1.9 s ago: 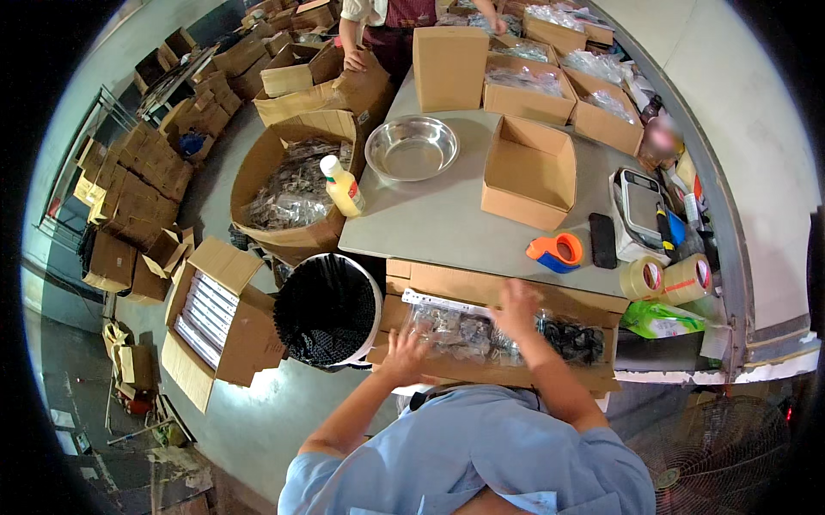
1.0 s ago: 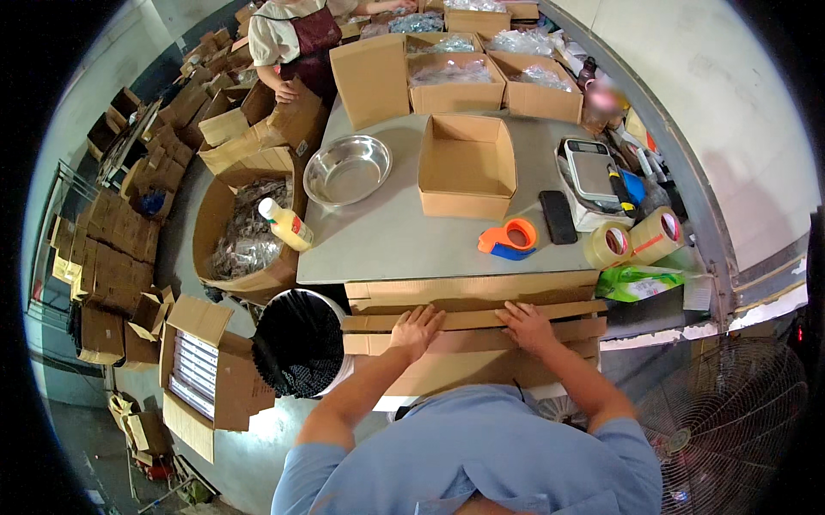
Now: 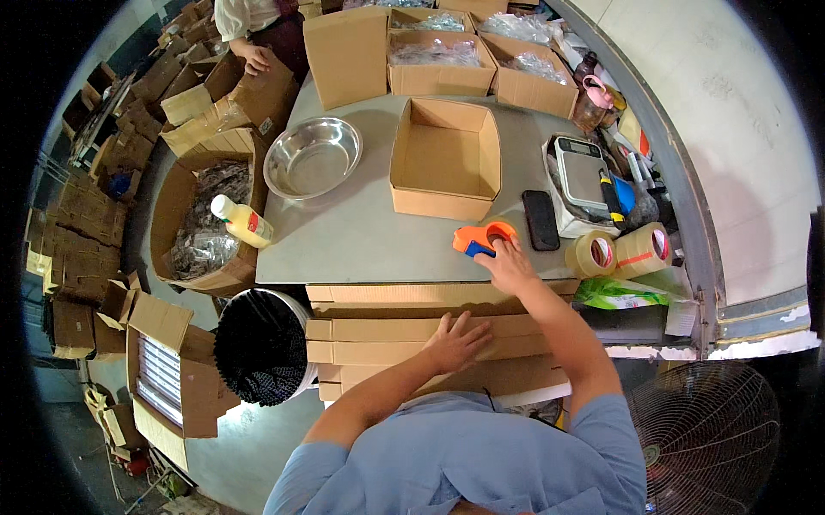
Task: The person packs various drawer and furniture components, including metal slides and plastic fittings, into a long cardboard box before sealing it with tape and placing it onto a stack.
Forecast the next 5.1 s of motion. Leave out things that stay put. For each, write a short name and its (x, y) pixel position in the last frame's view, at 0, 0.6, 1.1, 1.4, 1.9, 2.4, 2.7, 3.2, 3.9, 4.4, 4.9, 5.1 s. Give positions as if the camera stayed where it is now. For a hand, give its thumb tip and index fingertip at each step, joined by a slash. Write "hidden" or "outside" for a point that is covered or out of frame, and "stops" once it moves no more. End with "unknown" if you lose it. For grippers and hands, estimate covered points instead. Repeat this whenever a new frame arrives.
long cardboard box: (436, 340) (437, 345) (446, 343) (455, 343) (442, 343) (428, 346) (424, 345) (429, 343) (396, 347) (399, 363) (394, 361) (392, 359)
orange and blue tape dispenser: (486, 239) (533, 323) (536, 381) (532, 388) (517, 400) (394, 351) (386, 385) (426, 382) (435, 352) stops
left hand: (475, 364)/(490, 336) (500, 363)/(514, 335) (498, 360)/(511, 331) (503, 358)/(516, 329) (503, 354)/(512, 316) (388, 362)/(391, 333) (388, 362)/(390, 332) (418, 360)/(413, 319) (367, 351)/(331, 355) (361, 350)/(340, 352) (343, 345)/(338, 343) (353, 346)/(346, 345)
right hand: (494, 271)/(481, 258) (532, 313)/(530, 303) (532, 385)/(532, 365) (531, 382)/(528, 369) (518, 397)/(519, 375) (391, 329)/(396, 309) (398, 372)/(396, 353) (431, 379)/(436, 363) (344, 324)/(330, 309) (341, 339)/(345, 331) (325, 326)/(348, 324) (353, 329)/(359, 316)

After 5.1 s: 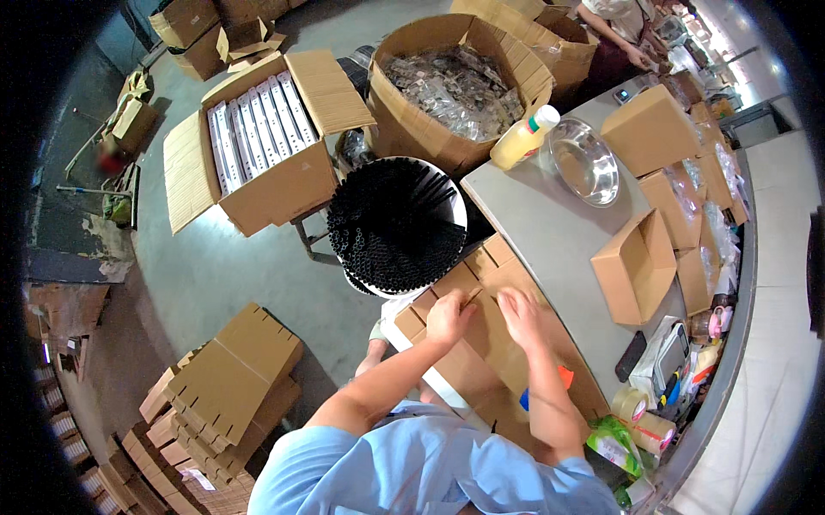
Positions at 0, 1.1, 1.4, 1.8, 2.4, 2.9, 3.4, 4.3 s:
long cardboard box: (495, 348) (508, 362) (507, 364) (508, 366) (508, 370) (509, 378) (505, 391) (514, 401)
orange and blue tape dispenser: (548, 386) (485, 314) (484, 317) (503, 339) (512, 352) (558, 405) (533, 406) (533, 406)
left hand: (472, 306)/(466, 298) (462, 277)/(467, 290) (463, 280)/(467, 295) (458, 287)/(454, 297) (470, 303)/(457, 298) (496, 382)/(525, 346) (485, 363)/(489, 360) (545, 421)/(550, 411)
right hand: (503, 301)/(506, 294) (490, 339)/(498, 310) (492, 341)/(498, 314) (510, 357)/(506, 331) (520, 377)/(513, 349) (556, 420)/(568, 394) (530, 442)/(540, 447) (526, 419)/(534, 427)

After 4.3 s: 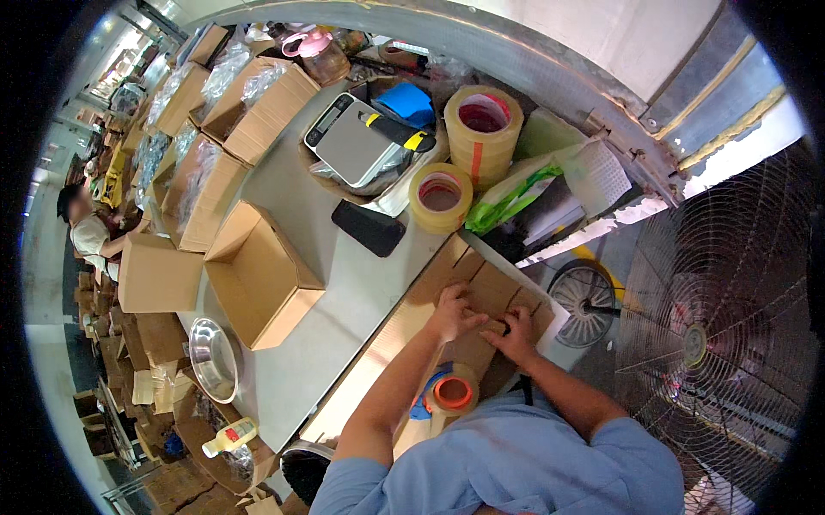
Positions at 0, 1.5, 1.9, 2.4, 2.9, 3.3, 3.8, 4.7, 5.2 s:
long cardboard box: (451, 376) (455, 393) (451, 393) (452, 391) (434, 418) (426, 428) (439, 467) (613, 487) (647, 489)
orange and blue tape dispenser: (446, 393) (514, 302) (500, 299) (490, 273) (498, 310) stops
left hand: (483, 317)/(471, 306) (479, 325)/(479, 329) (480, 331)/(479, 330) (510, 348)/(489, 336) (421, 469)/(394, 462) (380, 484)/(383, 472) (341, 497)/(344, 481) (597, 491)/(597, 476) (635, 486)/(630, 474)
right hand: (485, 336)/(500, 313) (514, 305)/(522, 285) (508, 305)/(510, 283) (490, 295)/(505, 276) (480, 338)/(480, 313) (460, 333)/(484, 303) (547, 403)/(533, 406) (616, 488)/(616, 477) (636, 490)/(635, 486)

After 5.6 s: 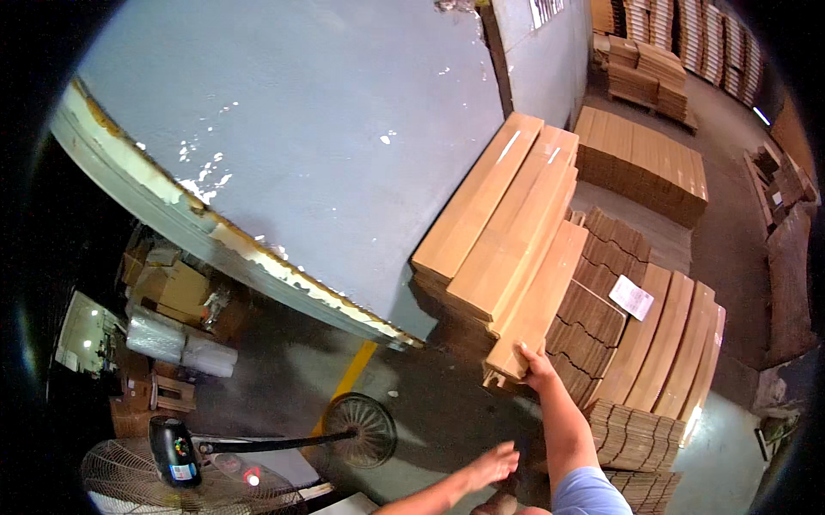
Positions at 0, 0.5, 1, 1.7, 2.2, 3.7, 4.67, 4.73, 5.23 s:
left hand: (513, 451)/(512, 448) outside/(429, 514) outside outside outside outside unknown
right hand: (522, 346)/(535, 335) (523, 349)/(543, 335) (532, 337)/(540, 329) (409, 480)/(413, 476) outside outside outside outside outside

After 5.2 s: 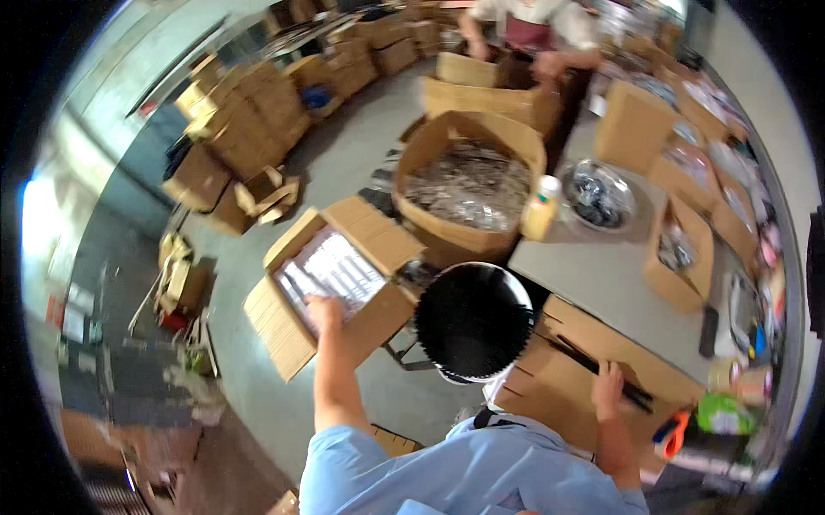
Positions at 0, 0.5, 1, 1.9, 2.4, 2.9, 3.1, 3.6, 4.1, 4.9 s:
orange and blue tape dispenser: (672, 434) (672, 434) (672, 434) (672, 434) (672, 434) (672, 434) (672, 434) (672, 434) (672, 434) (692, 418)
bunch of black rods: (601, 372) (597, 372) (606, 384) (600, 390) (615, 376) stops
white metal drawer slide: (299, 294) (498, 274) (603, 373) (596, 368) stops
clear bag of black fittings: (602, 209) (602, 209) (602, 209) (602, 209) (610, 224) (608, 215) (651, 268) (644, 401) (650, 408) (664, 418)
clear bag of dark plastic parts: (584, 200) (584, 200) (584, 200) (584, 200) (583, 210) (572, 197) (575, 195) (635, 286) (618, 398) (647, 407)
left hand: (331, 299)/(314, 298) (485, 317)/(478, 290) (558, 367)/(567, 349) (594, 280)/(593, 252) (592, 232)/(591, 207) (572, 212)/(566, 195) (576, 204)/(566, 187) (626, 274)/(630, 269) (614, 397)/(610, 388) (644, 426)/(660, 414)
right hand: (597, 375)/(604, 362) (584, 387)/(608, 365) (620, 406)/(646, 394) (624, 414)/(642, 397) (608, 254)/(607, 237) (611, 231)/(615, 213) (645, 298)/(654, 275) (625, 411)/(639, 405) (652, 420)/(671, 406) (675, 434)/(678, 425)

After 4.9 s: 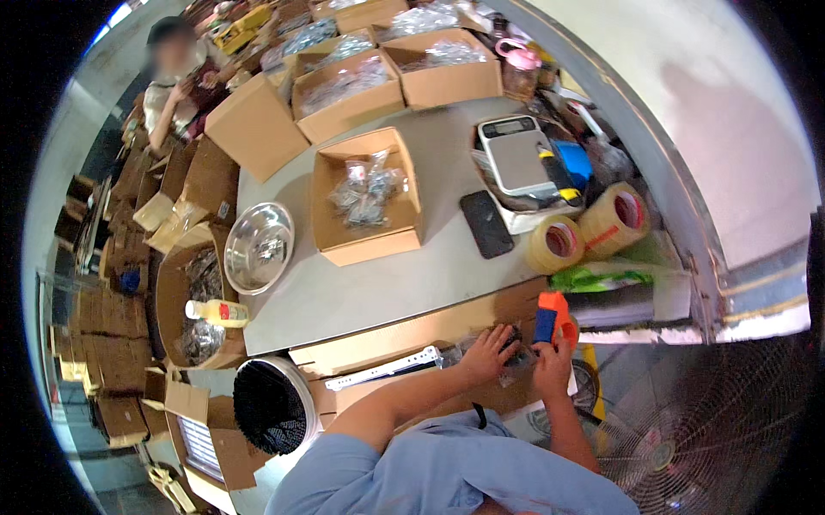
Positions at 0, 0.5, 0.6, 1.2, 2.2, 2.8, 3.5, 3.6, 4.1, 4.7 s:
orange and blue tape dispenser: (556, 322) (459, 253) stops
clear bag of black fittings: (520, 345) (471, 358) (471, 358) (500, 354) (512, 346) stops
clear bag of dark plastic parts: (487, 350) (452, 370) (452, 370) (459, 369) (467, 362) stops
small bag of metal hardware: (271, 251) (271, 251) (271, 251) (281, 247) (457, 391) (419, 399) stops
bunch of bent black wire hooks: hidden hidden hidden (264, 215) (285, 251) (288, 246) (263, 239) (262, 250) (393, 386) (417, 378)
left hand: (506, 364)/(515, 340) (420, 338)/(423, 325) (366, 313)/(364, 302) (288, 251)/(289, 242) (277, 272)/(273, 248) (295, 257)/(275, 245) (268, 228)/(270, 224) (265, 242)/(265, 236) (399, 367)/(394, 358) (414, 361)/(414, 350)
right hand: (544, 355)/(539, 345) (448, 286)/(442, 275) (454, 291)/(447, 279) (476, 347)/(476, 340) (453, 410)/(460, 400) (428, 404)/(425, 388) (416, 411)/(415, 386) (402, 400)/(406, 375) (443, 361)/(422, 368) (482, 360)/(459, 361)

